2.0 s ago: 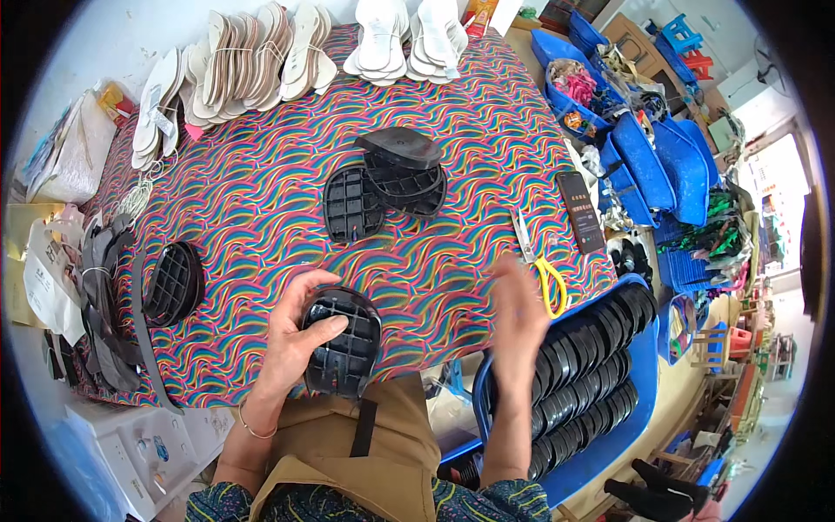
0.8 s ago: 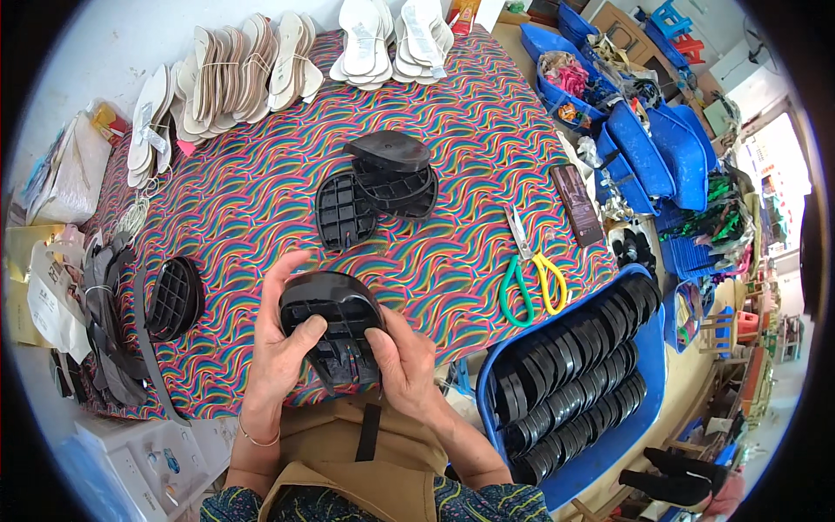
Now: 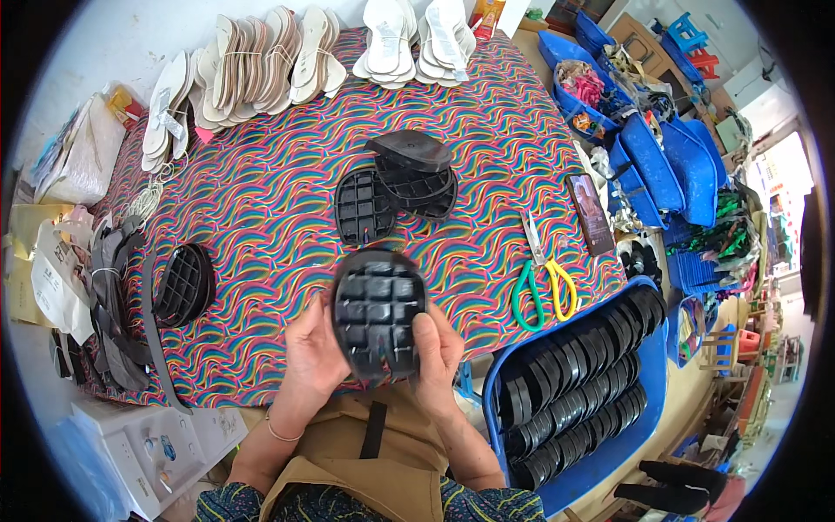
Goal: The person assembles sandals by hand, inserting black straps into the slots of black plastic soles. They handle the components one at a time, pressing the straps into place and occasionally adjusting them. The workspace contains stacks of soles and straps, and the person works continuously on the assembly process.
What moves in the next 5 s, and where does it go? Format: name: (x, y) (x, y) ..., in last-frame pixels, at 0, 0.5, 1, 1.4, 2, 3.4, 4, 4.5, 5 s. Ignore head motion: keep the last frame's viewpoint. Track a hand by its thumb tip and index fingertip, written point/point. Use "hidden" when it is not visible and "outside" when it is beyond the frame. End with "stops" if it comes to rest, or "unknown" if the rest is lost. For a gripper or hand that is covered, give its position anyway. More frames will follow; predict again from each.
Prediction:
black plastic heel sole: (378, 315) (420, 300) (412, 314) (395, 323) (360, 337) (354, 345) (365, 340) (380, 332) (384, 312)
left hand: (302, 293)/(355, 279) (374, 314)/(386, 280) (358, 295)/(376, 279) (362, 295)/(365, 272) (358, 329)/(359, 281) (350, 323)/(339, 273) (365, 321)/(344, 268) (376, 337)/(361, 267) (361, 329)/(371, 272)
right hand: (419, 319)/(398, 303) (456, 313)/(444, 292) (445, 323)/(432, 301) (437, 327)/(422, 313) (413, 332)/(398, 312) (402, 322)/(391, 288) (370, 311)/(375, 285) (401, 298)/(398, 286) (393, 320)/(392, 280)

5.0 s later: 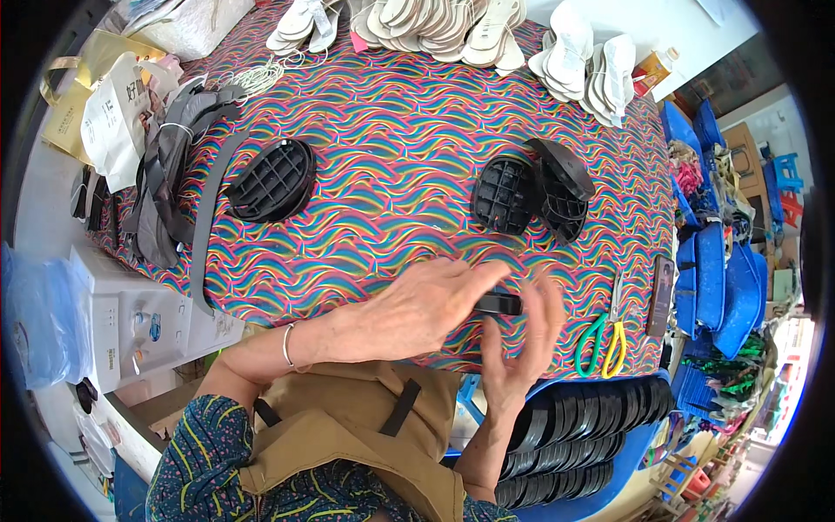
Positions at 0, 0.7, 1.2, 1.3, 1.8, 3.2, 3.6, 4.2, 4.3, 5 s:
black plastic heel sole: (493, 305) (476, 316) (476, 312) (478, 306) (497, 306) (492, 294) (502, 298) (487, 302) (482, 301) (475, 298)
left hand: (457, 311)/(502, 264) (465, 311)/(488, 253) (473, 310)/(484, 242) (469, 307)/(491, 248) (478, 298)/(489, 271) (465, 306)/(493, 272) (468, 306)/(500, 284) (465, 311)/(487, 287) (468, 307)/(489, 287) (457, 304)/(488, 287)
right hand: (493, 316)/(521, 281) (468, 327)/(484, 297) (471, 323)/(484, 291) (480, 315)/(494, 289) (497, 307)/(509, 284) (497, 312)/(508, 289) (500, 304)/(513, 292) (492, 310)/(509, 320) (485, 313)/(503, 323) (490, 309)/(488, 328)

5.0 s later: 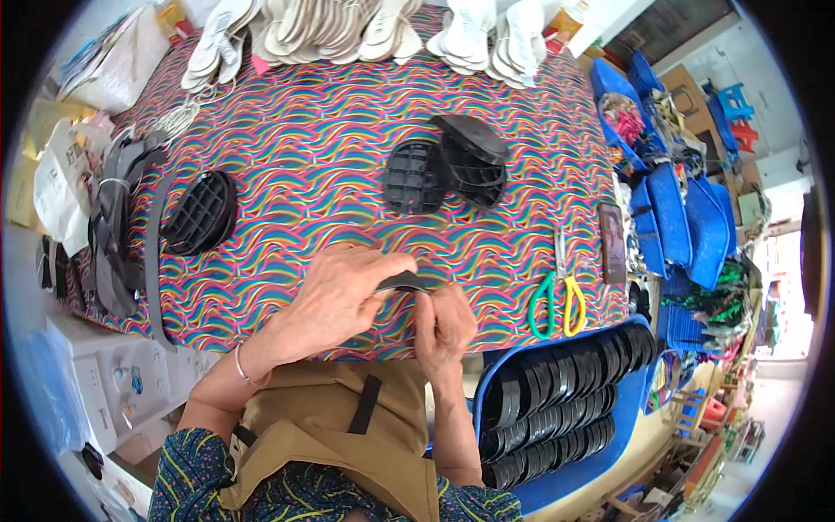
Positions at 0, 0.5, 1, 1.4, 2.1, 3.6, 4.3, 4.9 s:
black plastic heel sole: (402, 283) (368, 291) (381, 322) (415, 313) (456, 293) (422, 318) (411, 325) (391, 314)
left hand: (385, 292)/(410, 269) (366, 293)/(382, 273) (356, 322)/(380, 315) (359, 354)/(409, 369) (405, 277)/(429, 287) (424, 282)/(430, 293) (418, 312)/(428, 299) (390, 301)/(423, 254)
right hand: (421, 291)/(424, 310) (574, 278)/(576, 269) (521, 239)/(517, 229) (462, 288)/(430, 268) (504, 300)/(499, 269) (464, 304)/(451, 274) (472, 292)/(428, 291) (431, 279)/(406, 289)

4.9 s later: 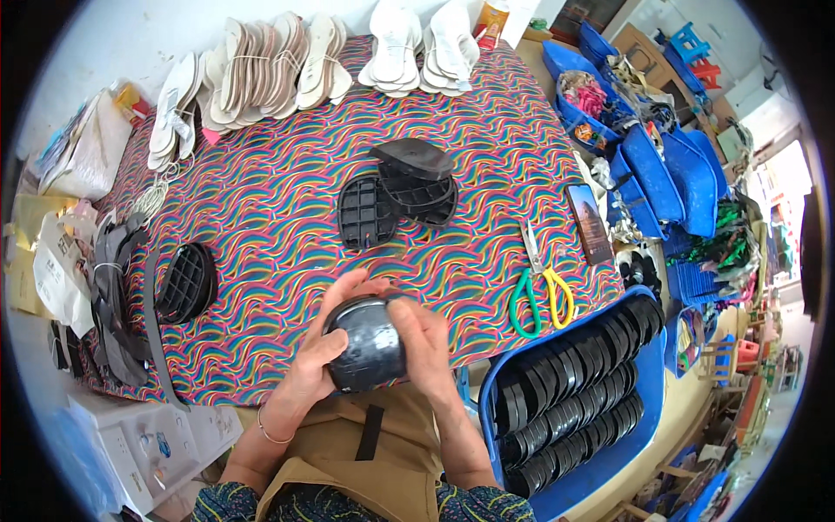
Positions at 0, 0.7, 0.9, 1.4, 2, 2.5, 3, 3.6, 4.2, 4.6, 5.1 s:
black plastic heel sole: (364, 345) (324, 314) (327, 315) (333, 303) (172, 259) (169, 276) stops
dark grey strap: (151, 326) (151, 326) (151, 326) (151, 326) (151, 326) (151, 326) (135, 328) (294, 307) (308, 316) (302, 316) (305, 334)
left hand: (346, 334)/(379, 284) (292, 284)/(335, 254) (281, 272)/(340, 250) (292, 272)/(342, 233) (216, 262)/(169, 216) (121, 276)/(111, 265) (126, 304)/(116, 295) (301, 331)/(289, 306) (309, 333)/(303, 299) (297, 332)/(291, 302) (293, 324)/(301, 304)
right hand: (394, 304)/(377, 318) (375, 322)/(352, 306) (372, 318)/(352, 312) (401, 332)/(396, 334) (350, 318)/(339, 314) (343, 324)/(334, 320) (329, 328)/(321, 318) (290, 321)/(303, 310) (306, 314)/(313, 306) stops

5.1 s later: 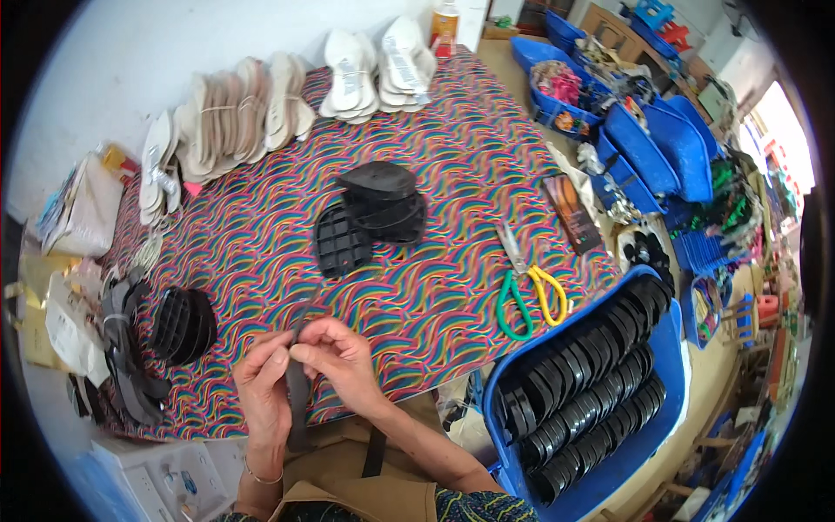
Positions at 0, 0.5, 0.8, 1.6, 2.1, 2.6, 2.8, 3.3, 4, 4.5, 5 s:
dark grey strap: (296, 363) (326, 360) (326, 358) (338, 353) (341, 353) (343, 350) (346, 347) (347, 346) (351, 345) (354, 346) (344, 350)
left hand: (284, 355)/(290, 335) (310, 351)/(314, 329) (317, 350)/(319, 330) (327, 351)/(329, 333) (327, 355)/(331, 333) (330, 351)/(333, 333) (332, 351)/(336, 334) (336, 351)/(338, 331) (339, 352)/(341, 330) (341, 349)/(345, 341) (334, 346)/(339, 343)
right hand: (299, 348)/(301, 340) (327, 341)/(330, 334) (332, 343)/(333, 335) (344, 345)/(339, 342) (343, 349)/(341, 349) (344, 346)/(345, 346) (350, 342)/(348, 345) (353, 342)/(349, 343) (356, 346)/(355, 345) (355, 354)/(358, 349) (347, 354)/(355, 351)

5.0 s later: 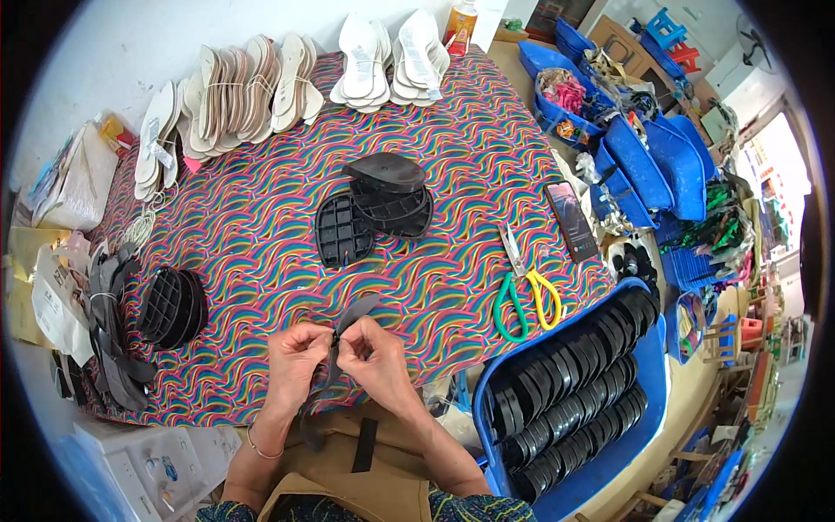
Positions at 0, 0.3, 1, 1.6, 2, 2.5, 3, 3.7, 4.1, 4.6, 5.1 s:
dark grey strap: (337, 342) (333, 340) (350, 347) (557, 349) (475, 373) (395, 376) (407, 303) (403, 327) (404, 321) (547, 388) (397, 386)
dark grey strap: (329, 359) (325, 356) (272, 337) (118, 352) (151, 353) stops
black plastic heel sole: (386, 171) (386, 171) (386, 171) (386, 171) (386, 171) (386, 171) (386, 171) (338, 140) (278, 270) (275, 339) (282, 338)
left hand: (327, 337)/(332, 334) (322, 344)/(325, 337) (233, 337)/(232, 333) (91, 323)/(96, 323) (113, 290)/(99, 275) (377, 321)/(385, 322) (367, 205)/(367, 189) (336, 112)/(324, 120) (254, 285)/(246, 242) (274, 359)/(243, 313) (285, 365)/(273, 290)
right hand: (340, 346)/(349, 344) (332, 340)/(345, 336) (375, 355)/(372, 360) (604, 332)/(580, 314) (480, 334)/(461, 334) (411, 342)/(361, 354) (386, 260)/(390, 253) (376, 265)/(379, 266) (395, 251)/(395, 245) (567, 382)/(536, 388) (391, 371)/(380, 376)

